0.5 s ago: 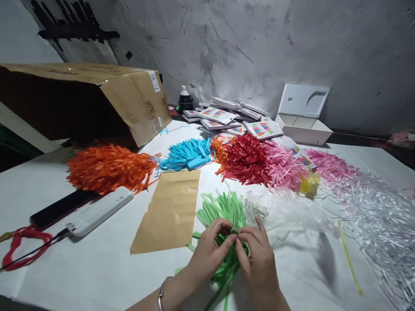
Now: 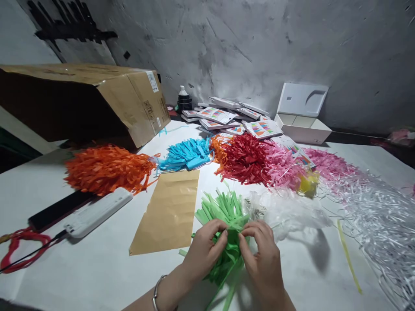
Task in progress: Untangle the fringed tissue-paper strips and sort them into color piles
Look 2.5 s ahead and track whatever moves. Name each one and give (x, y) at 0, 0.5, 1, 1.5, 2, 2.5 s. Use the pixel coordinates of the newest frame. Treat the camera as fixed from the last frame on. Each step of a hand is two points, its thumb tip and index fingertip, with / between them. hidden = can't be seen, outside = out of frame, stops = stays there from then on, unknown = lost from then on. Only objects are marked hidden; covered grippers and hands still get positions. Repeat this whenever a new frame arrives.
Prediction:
folded green fringed tissue stack: (225, 238) (227, 240) (235, 240) (232, 235) (217, 217) (213, 208)
left hand: (227, 230)/(230, 238) (220, 235)/(236, 228) (218, 254)/(229, 262) (168, 220)/(168, 213) (138, 191)/(137, 184) (119, 176)/(113, 170)
right hand: (244, 234)/(242, 239) (247, 230)/(237, 229) (256, 223)/(251, 225) (276, 216)/(270, 217) (265, 218)/(259, 215) (283, 214)/(282, 212)

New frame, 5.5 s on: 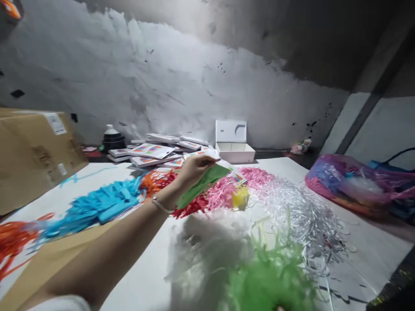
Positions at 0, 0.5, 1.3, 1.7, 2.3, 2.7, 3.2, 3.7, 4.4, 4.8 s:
folded green fringed tissue stack: (204, 184) (262, 184) (260, 195) stops
left hand: (217, 163)/(216, 164) (264, 186)/(261, 185) outside/(179, 284) (128, 275)/(144, 255) outside outside outside outside outside outside

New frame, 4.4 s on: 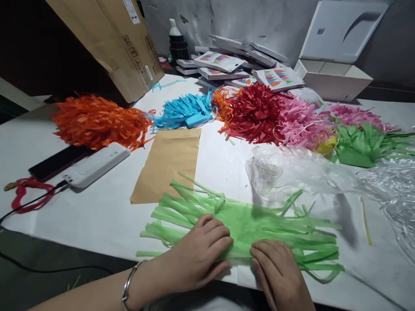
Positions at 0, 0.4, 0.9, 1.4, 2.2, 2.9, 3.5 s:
green fringed tissue tassel: (243, 229) (242, 230) (243, 218) (240, 218) (235, 218) (240, 228) (238, 225)
left hand: (229, 259)/(233, 248) (223, 230)/(225, 241) (228, 208)/(222, 214) (236, 224)/(234, 229) (220, 215)/(217, 221) (226, 224)/(223, 232) (233, 226)/(229, 229)
right hand: (259, 261)/(250, 254) (261, 247)/(254, 245) (260, 223)/(254, 217) (249, 231)/(240, 225) (251, 223)/(246, 219) (263, 238)/(253, 236) (249, 234)/(240, 233)

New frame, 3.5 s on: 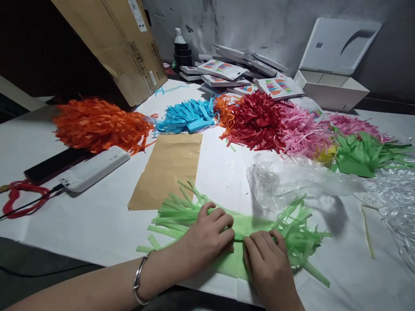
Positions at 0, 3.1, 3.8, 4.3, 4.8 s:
green fringed tissue tassel: (239, 235) (334, 231) (294, 213) (297, 213) (315, 207)
left hand: (234, 236)/(229, 239) (302, 199)/(311, 187) (280, 172)/(283, 178) (288, 189)/(291, 193) (315, 184)/(309, 182)
right hand: (250, 245)/(240, 243) (359, 216)/(333, 218) (312, 202)/(303, 206) (316, 205)/(303, 205) (321, 189)/(311, 194)

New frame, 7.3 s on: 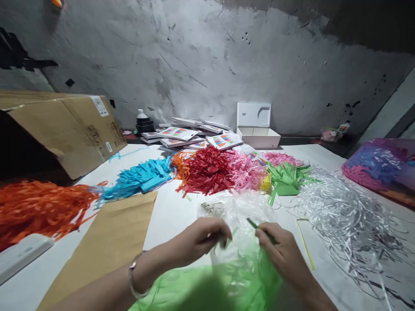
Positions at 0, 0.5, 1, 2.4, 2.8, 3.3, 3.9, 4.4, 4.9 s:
green fringed tissue tassel: (261, 263) (238, 291) (67, 304) (86, 278) stops
thin green fringed tissue sheet: (191, 289) (191, 289) (192, 294) outside outside outside outside outside outside
left hand: (226, 248)/(229, 254) (179, 299)/(197, 297) (92, 223)/(95, 221) outside (196, 302)/outside (197, 298)/outside outside (186, 310)/outside (187, 310)/outside
right hand: (259, 233)/(258, 242) outside outside/(198, 306) outside (230, 307)/outside outside/(249, 289) outside (233, 300)/outside outside

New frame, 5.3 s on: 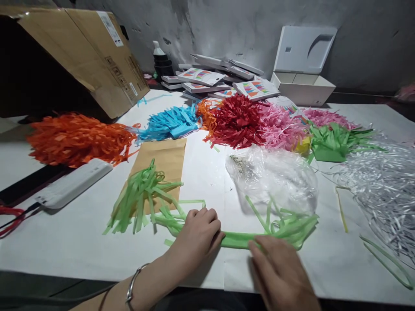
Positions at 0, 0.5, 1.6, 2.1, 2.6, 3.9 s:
thin green fringed tissue sheet: (236, 240) (233, 243) (230, 243) (235, 245) (238, 244) (282, 233)
left hand: (219, 229)/(216, 238) (225, 240)/(226, 249) (226, 245)/(225, 250) (220, 240)/(223, 249) (234, 240)/(228, 248) (268, 194)/(263, 198)
right hand: (269, 261)/(257, 247) (248, 251)/(238, 251) (237, 245)/(231, 254) (254, 243)/(249, 249) (248, 244)/(240, 246) (308, 208)/(294, 210)

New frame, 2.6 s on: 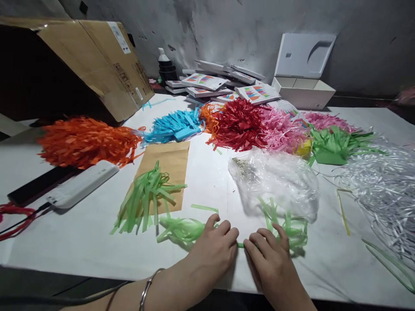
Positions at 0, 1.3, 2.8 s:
thin green fringed tissue sheet: (240, 244) (283, 233) (296, 237)
left hand: (236, 241)/(230, 249) (270, 194)/(265, 199) (300, 211)/(289, 209)
right hand: (250, 245)/(242, 246) (308, 209)/(295, 211) (298, 213)/(291, 218)

